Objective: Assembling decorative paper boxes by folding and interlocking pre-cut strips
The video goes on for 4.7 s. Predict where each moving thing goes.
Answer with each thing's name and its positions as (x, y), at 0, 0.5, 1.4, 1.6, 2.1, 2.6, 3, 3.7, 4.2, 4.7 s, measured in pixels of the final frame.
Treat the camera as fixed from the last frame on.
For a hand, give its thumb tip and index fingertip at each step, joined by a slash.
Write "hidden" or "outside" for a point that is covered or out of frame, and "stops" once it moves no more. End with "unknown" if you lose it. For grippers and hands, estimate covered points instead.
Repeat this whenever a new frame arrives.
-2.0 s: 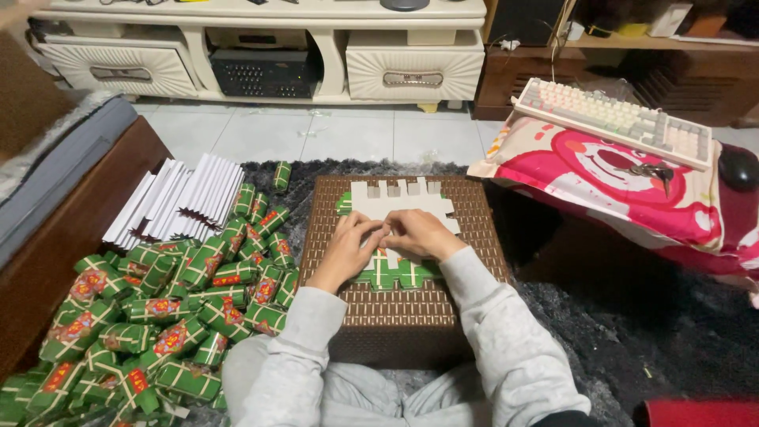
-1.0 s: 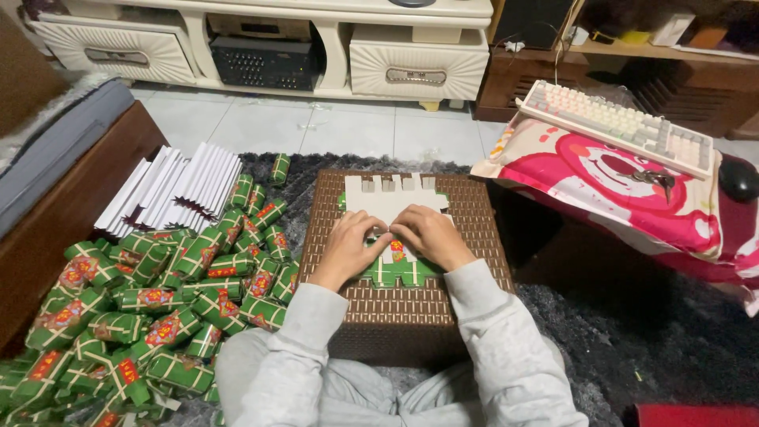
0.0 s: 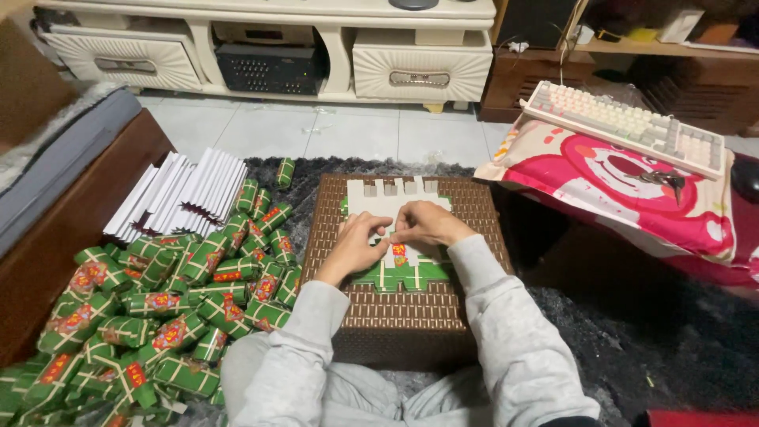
green and white die-cut paper box sheet: (393, 209) (394, 208) (381, 213) (380, 211) (382, 208) (382, 208) (382, 208) (383, 212) (407, 203) (398, 203)
left hand: (390, 245)/(393, 224) (402, 248)/(399, 232) (408, 254)/(402, 236) (411, 257)/(398, 239) (405, 238)/(399, 233) (402, 246)/(400, 245) (409, 244)/(405, 231) (409, 245)/(403, 234) (404, 230)/(404, 225) (405, 243)/(396, 238)
right hand: (393, 243)/(401, 233) (402, 246)/(401, 232) (406, 237)/(403, 226) (406, 237)/(412, 231) (408, 241)/(411, 236) (403, 241)/(411, 234) (419, 224)/(415, 225) (426, 234)/(427, 221) (456, 201)/(445, 190) (427, 235)/(420, 234)

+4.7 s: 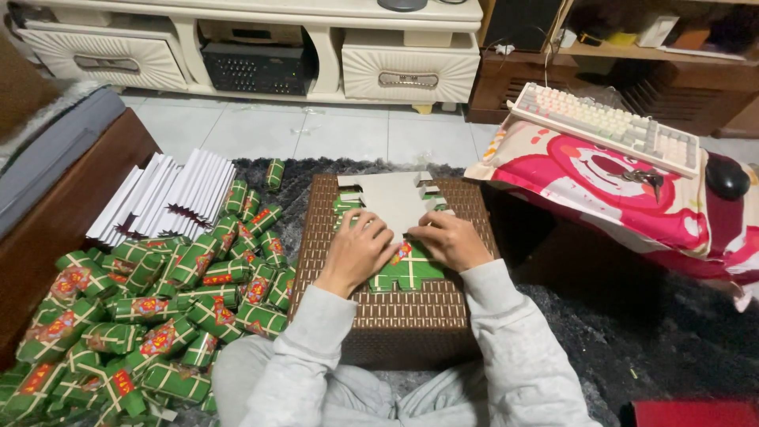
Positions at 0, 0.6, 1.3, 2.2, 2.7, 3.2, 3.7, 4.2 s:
green and white die-cut paper box sheet: (391, 204) (387, 202) (389, 202) (388, 202) (390, 203) (397, 177) (393, 195) (382, 210)
left hand: (399, 244)/(389, 239) (395, 242)/(390, 242) (400, 244)/(392, 243) (399, 242)/(393, 240) (404, 247)/(400, 234) (336, 200)/(337, 193) (348, 220)/(326, 200) (390, 249)/(386, 249)
right hand: (420, 235)/(414, 234) (414, 237)/(413, 233) (408, 240)/(410, 235) (404, 243)/(411, 231) (419, 228)/(416, 215) (442, 199)/(474, 166) (436, 215)/(427, 208) (411, 246)/(408, 244)

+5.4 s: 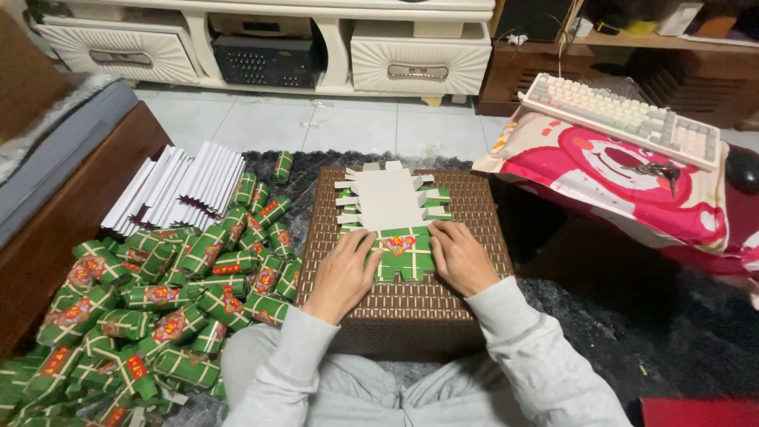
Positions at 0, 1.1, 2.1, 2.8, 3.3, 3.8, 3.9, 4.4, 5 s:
left hand: (381, 252)/(376, 237) (427, 240)/(421, 240) (425, 235)/(418, 238) (401, 247)/(401, 246) (335, 253)/(348, 244) (335, 238)/(349, 232) (334, 240)/(349, 236) (367, 237)/(381, 219) (369, 242)/(378, 241)
right hand: (433, 240)/(428, 229) (433, 243)/(432, 235) (429, 241)/(435, 232) (411, 253)/(409, 241) (419, 243)/(412, 240) stops

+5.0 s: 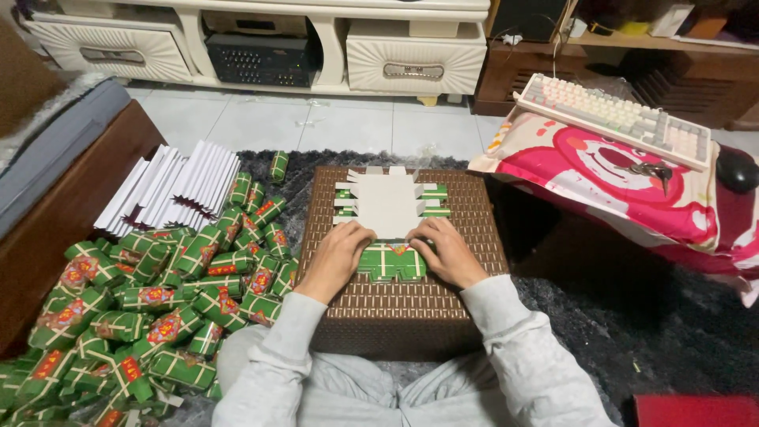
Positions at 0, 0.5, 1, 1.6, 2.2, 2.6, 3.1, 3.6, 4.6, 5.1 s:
green and white die-cut paper box sheet: (385, 205) (386, 207) (385, 206) (388, 203) (399, 195) (400, 200) (416, 205) (417, 205) (371, 178) (375, 177)
left hand: (367, 243)/(376, 241) (367, 245)/(371, 243) (372, 239)/(370, 243) (393, 242)/(394, 232) (389, 224)/(389, 209) (401, 222)/(413, 208) (408, 234)/(416, 223) (398, 223)/(400, 207) (331, 181)/(322, 175) (330, 183)/(323, 175)
right hand: (411, 243)/(409, 238) (411, 244)/(409, 241) (411, 243)/(409, 238) (421, 238)/(414, 225) (444, 220)/(438, 207) (437, 227)/(430, 218) (436, 232)/(456, 208) (433, 223)/(426, 216) (421, 216)/(411, 191) (419, 214)/(415, 191)

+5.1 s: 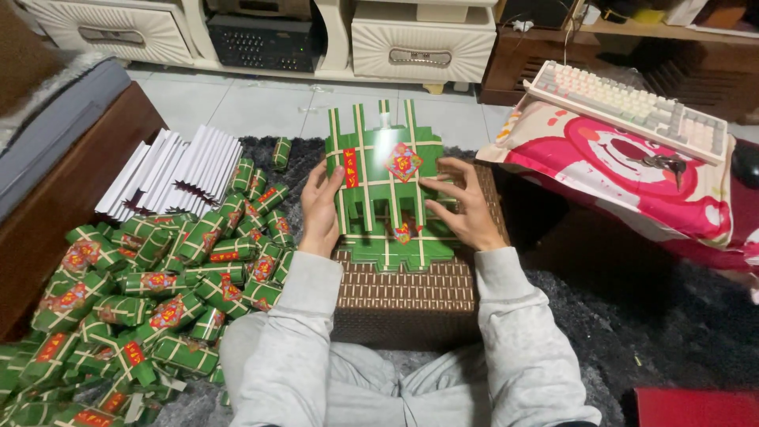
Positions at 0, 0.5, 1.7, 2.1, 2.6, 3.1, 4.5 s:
green and white die-cut paper box sheet: (382, 163) (408, 175) (405, 167) (402, 149) (404, 148) (407, 146) (386, 152)
left hand: (335, 169)/(328, 161) (352, 174)/(364, 164) (367, 187)/(363, 171) (370, 183)/(359, 170) (367, 185)/(358, 172) (375, 196)/(375, 171) (374, 189)/(357, 165)
right hand: (426, 201)/(423, 178) (461, 182)/(460, 169) (451, 185)/(450, 169) (449, 180)/(452, 176) (444, 183)/(459, 171) (441, 184)/(442, 173) (438, 191)/(445, 171)

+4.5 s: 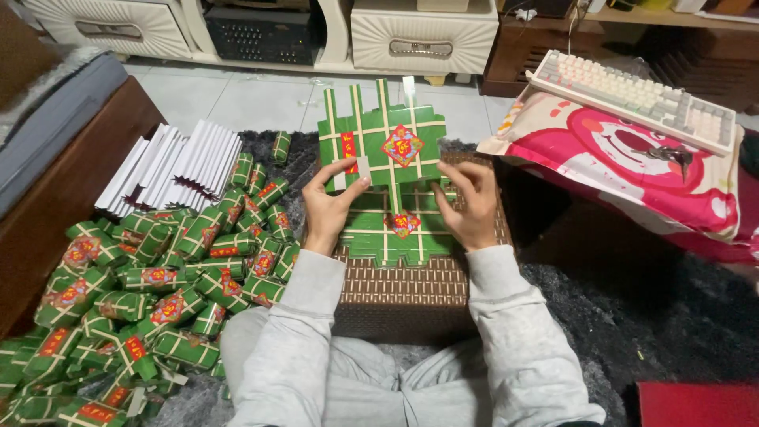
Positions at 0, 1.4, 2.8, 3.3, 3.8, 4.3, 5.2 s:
green and white die-cut paper box sheet: (382, 145) (408, 152) (384, 145) (370, 143) (380, 152) (395, 147) (395, 136)
left hand: (371, 183)/(353, 159) (390, 196)/(380, 171) (365, 180)/(363, 180) (337, 166)/(340, 166) (340, 167)/(340, 170) (346, 167)/(352, 162) (363, 179)/(362, 176)
right hand: (435, 184)/(442, 164) (412, 197)/(435, 170) (449, 169)/(463, 143) (457, 173)/(435, 168) (425, 195)/(425, 204) (425, 187)/(428, 182) (432, 177)/(436, 169)

